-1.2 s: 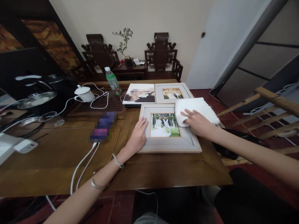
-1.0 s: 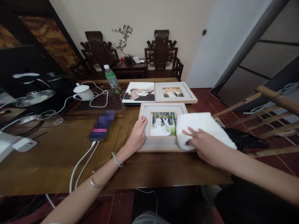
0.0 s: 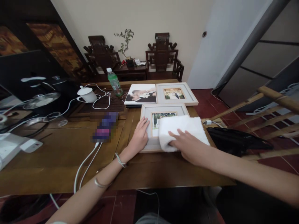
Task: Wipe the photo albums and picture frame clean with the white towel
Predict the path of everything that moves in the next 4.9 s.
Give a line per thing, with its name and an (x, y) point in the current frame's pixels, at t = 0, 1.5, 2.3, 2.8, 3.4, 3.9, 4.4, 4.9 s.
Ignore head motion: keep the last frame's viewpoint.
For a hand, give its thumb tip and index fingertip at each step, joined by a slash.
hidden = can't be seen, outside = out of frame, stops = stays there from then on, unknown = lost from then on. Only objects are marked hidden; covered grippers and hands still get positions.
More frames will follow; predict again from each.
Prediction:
white folded towel: (182, 133) (164, 129) (178, 141) (186, 112) (183, 131) (164, 126) (155, 104) (181, 101)
left hand: (144, 131)/(151, 121) (148, 125)/(149, 116) (150, 127)/(152, 121) (149, 129)/(152, 121) (149, 129)/(152, 121) (147, 125)/(148, 116) (147, 129)/(152, 122) (144, 132)/(153, 125)
right hand: (183, 147)/(169, 144) (164, 146)/(153, 145) (181, 156)/(166, 159) (186, 122)/(172, 119) (181, 147)/(168, 142) (160, 142)/(153, 141) (152, 113)/(145, 113) (179, 110)/(172, 112)

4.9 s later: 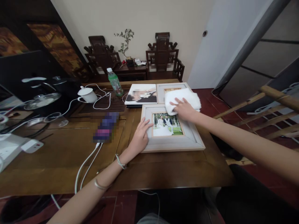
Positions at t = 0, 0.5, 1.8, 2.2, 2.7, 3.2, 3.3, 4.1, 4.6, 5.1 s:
white folded towel: (182, 101) (211, 130) (182, 144) (178, 105) (184, 133) (166, 125) (164, 117) (186, 133) (169, 134) (180, 134)
left hand: (145, 132)/(154, 125) (145, 131)/(153, 123) (145, 131)/(152, 122) (145, 131)/(153, 122) (146, 131)/(153, 121) (149, 126)/(149, 116) (150, 126)/(149, 116) (150, 127)/(151, 119) (149, 127)/(151, 119) (151, 130)/(151, 120)
right hand: (180, 110)/(173, 112) (205, 145)/(196, 146) (185, 162)/(166, 159) (179, 117)/(166, 115) (186, 151)/(169, 147) (165, 141)/(154, 138) (162, 130)/(153, 127) (183, 153)/(172, 149) (161, 154)/(155, 149) (173, 152)/(166, 149)

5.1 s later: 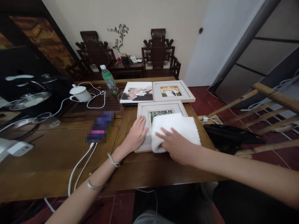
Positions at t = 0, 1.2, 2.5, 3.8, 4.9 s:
white folded towel: (175, 131) (155, 102) (189, 116) (173, 103) (172, 105)
right hand: (168, 149)/(162, 147) (151, 113)/(147, 112) (183, 129)/(175, 126) (176, 115)/(162, 112) (171, 117)/(159, 114)

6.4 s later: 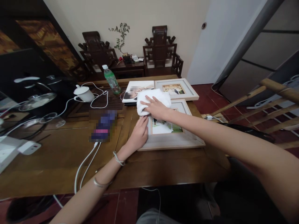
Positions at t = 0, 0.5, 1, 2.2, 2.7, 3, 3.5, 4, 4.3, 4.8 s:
white folded towel: (154, 101) (174, 100) (207, 120) (210, 120) (213, 126) (190, 132) (163, 112) (179, 103) (181, 119) (177, 120)
right hand: (153, 110)/(144, 110) (173, 111)/(164, 112) (202, 135)/(193, 137) (198, 133)/(193, 135) (194, 138)/(191, 137) (177, 151)/(171, 145) (161, 125)/(152, 126) (180, 110)/(170, 111) (181, 135)/(170, 132) (179, 133)/(163, 129)

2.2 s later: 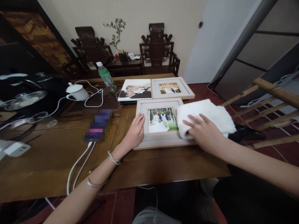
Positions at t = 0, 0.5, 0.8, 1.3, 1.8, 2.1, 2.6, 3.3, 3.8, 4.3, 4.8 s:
white folded towel: (205, 118) (208, 124) (185, 130) (159, 111) (175, 102) (177, 118) (173, 119) (174, 129) (162, 123) (154, 100) (184, 97)
right hand: (194, 131)/(188, 133) (189, 137)/(187, 136) (173, 149)/(167, 143) (157, 124)/(149, 124) (176, 109)/(166, 110) (177, 133)/(166, 130) (174, 132)/(159, 128) (174, 145)/(160, 142) (160, 140)/(152, 138) (153, 110)/(145, 109) (183, 107)/(174, 109)

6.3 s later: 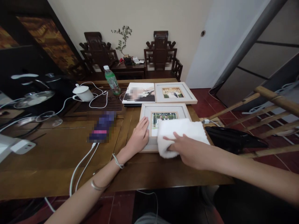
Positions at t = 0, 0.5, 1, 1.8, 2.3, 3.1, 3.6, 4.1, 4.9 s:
white folded towel: (182, 137) (172, 106) (171, 127) (162, 106) (180, 140) (182, 118) (179, 130) (181, 109) (180, 111)
right hand: (185, 153)/(166, 153) (176, 119)/(160, 118) (173, 145)/(158, 142) (157, 119)/(152, 119) (178, 158)/(167, 156) (180, 132)/(169, 128) (180, 146)/(164, 140) (180, 122)/(170, 119) (182, 124)/(167, 119)

